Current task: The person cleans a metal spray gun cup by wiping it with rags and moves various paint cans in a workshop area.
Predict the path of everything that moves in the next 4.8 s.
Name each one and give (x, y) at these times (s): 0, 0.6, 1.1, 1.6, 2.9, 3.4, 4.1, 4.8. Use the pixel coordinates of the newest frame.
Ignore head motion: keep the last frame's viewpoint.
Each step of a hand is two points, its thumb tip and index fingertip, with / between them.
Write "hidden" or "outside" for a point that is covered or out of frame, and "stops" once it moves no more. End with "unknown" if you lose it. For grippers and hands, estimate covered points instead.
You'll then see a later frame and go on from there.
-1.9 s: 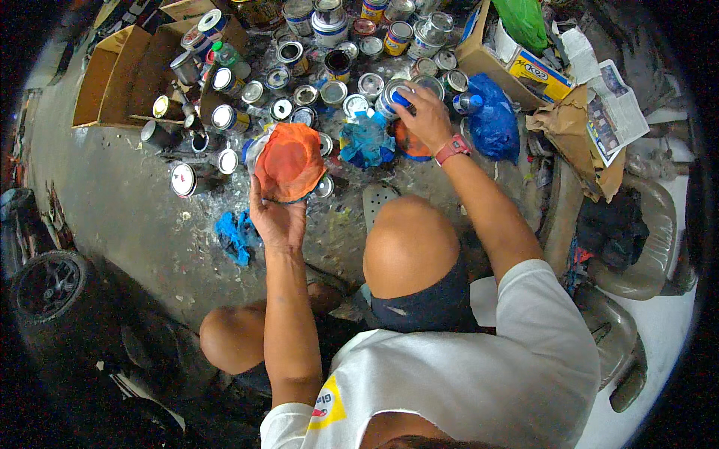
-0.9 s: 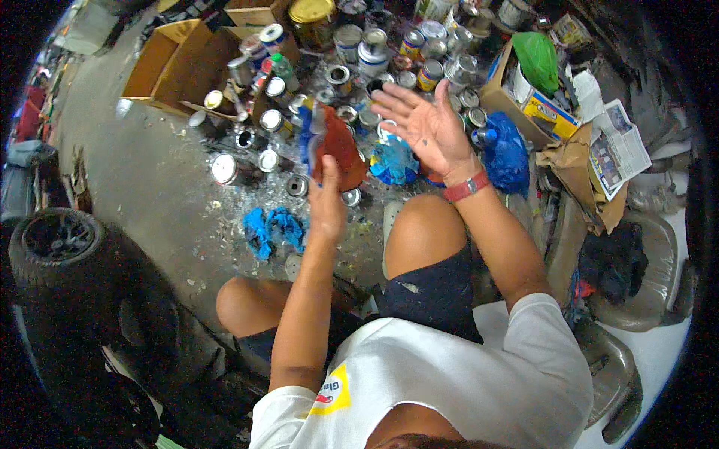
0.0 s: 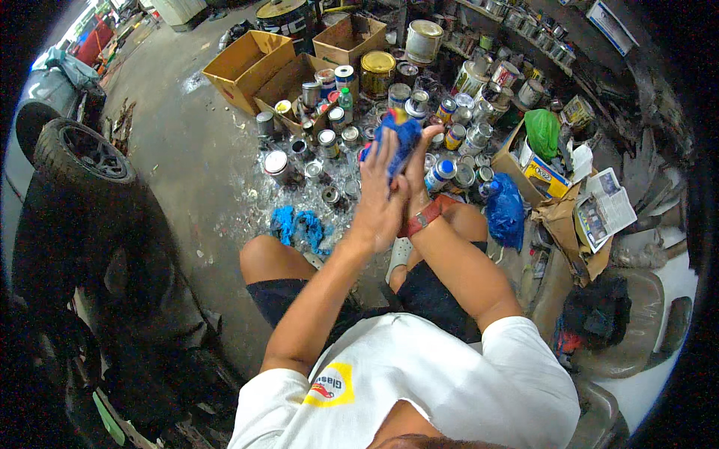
orange and blue round rag: (395, 140) (391, 139) (374, 160) (373, 156) (349, 165) (355, 148) (345, 190) (345, 191)
left hand: (405, 171)/(387, 131) (326, 168)/(355, 145) (374, 188)/(371, 160) (314, 171)/(341, 157) (348, 182)/(372, 173) (296, 181)/(318, 167) (335, 191)/(361, 174) (315, 192)/(341, 183)
right hand: (439, 124)/(388, 120) (443, 139)/(358, 115) (421, 158)/(361, 149) (430, 145)/(342, 147) (412, 175)/(364, 137) (419, 163)/(322, 164) (348, 157)/(364, 127) (348, 231)/(341, 207)

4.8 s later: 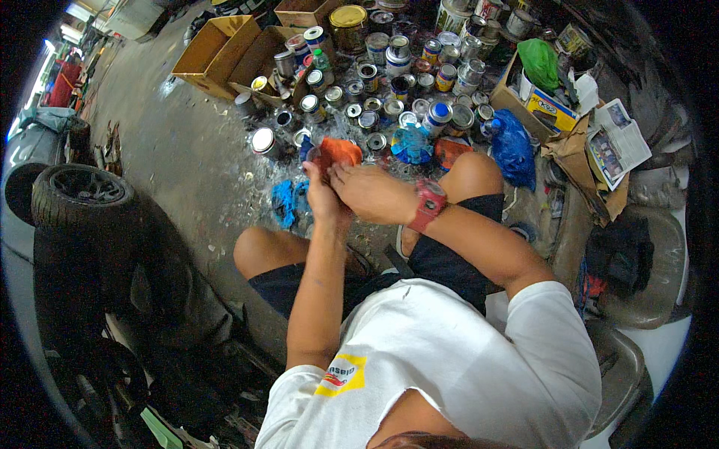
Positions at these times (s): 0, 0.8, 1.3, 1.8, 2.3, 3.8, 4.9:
orange and blue round rag: (335, 155) (329, 157) (314, 140) (307, 154) (332, 150) (369, 121) (372, 146)
left hand: (302, 162)/(329, 147) (291, 167)/(318, 146) (280, 162)/(304, 143) (283, 167)/(304, 146) (349, 169)/(325, 147) (275, 157)/(330, 128) (398, 192)/(351, 129)
right hand: (344, 197)/(334, 172) (421, 123)/(356, 148) (396, 133)/(322, 157) (351, 161)/(345, 138) (346, 182)/(326, 157) (355, 131)/(346, 118) (371, 118)/(350, 123)

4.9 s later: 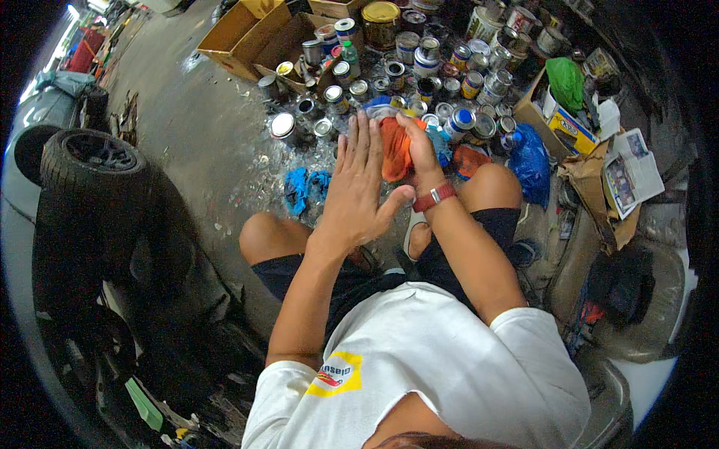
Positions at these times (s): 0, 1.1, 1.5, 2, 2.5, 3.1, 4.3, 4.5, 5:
orange and blue round rag: (393, 144) (363, 161) (335, 187) (342, 193) (327, 228) (350, 179) (352, 153) (388, 164) (379, 197)
left hand: (416, 194)/(376, 124) (347, 163)/(361, 151) (348, 170)/(353, 163) (342, 143)/(342, 147) (329, 146)/(335, 150) (307, 140)/(336, 129) (360, 177)/(355, 149) (402, 193)/(410, 152) (367, 164)/(380, 159)
right hand: (395, 116)/(373, 118) (368, 159)/(351, 156) (338, 181)/(333, 174) (347, 209)/(327, 191) (344, 234)/(328, 213) (364, 183)/(356, 165) (430, 134)/(377, 133) (435, 144)/(384, 145) (454, 136)/(388, 115)

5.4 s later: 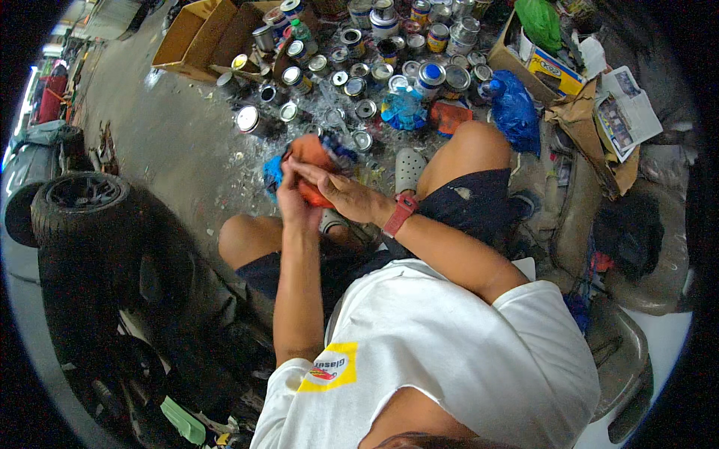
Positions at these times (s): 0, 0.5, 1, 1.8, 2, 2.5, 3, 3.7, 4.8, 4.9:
orange and blue round rag: (317, 163) (344, 129) (397, 105) stops
gray paint stirring stick: hidden hidden hidden (329, 103) (338, 115) (364, 16) hidden hidden hidden hidden
left hand: (287, 164)/(305, 151) (302, 158)/(294, 145) (231, 223)/(218, 207) (282, 205)/(261, 184) (287, 217)/(268, 194) (320, 243)/(309, 224) (324, 217)/(308, 211) (316, 245)/(316, 231) (306, 211)/(307, 206) (306, 211)/(307, 209)
right hand: (319, 175)/(296, 163) (357, 119)/(362, 119) (440, 75)/(445, 63) (345, 140)/(348, 130) (344, 142)/(348, 140) (373, 33)/(375, 28) outside (358, 116)/(369, 99) (360, 101)/(367, 76) (360, 102)/(368, 77)

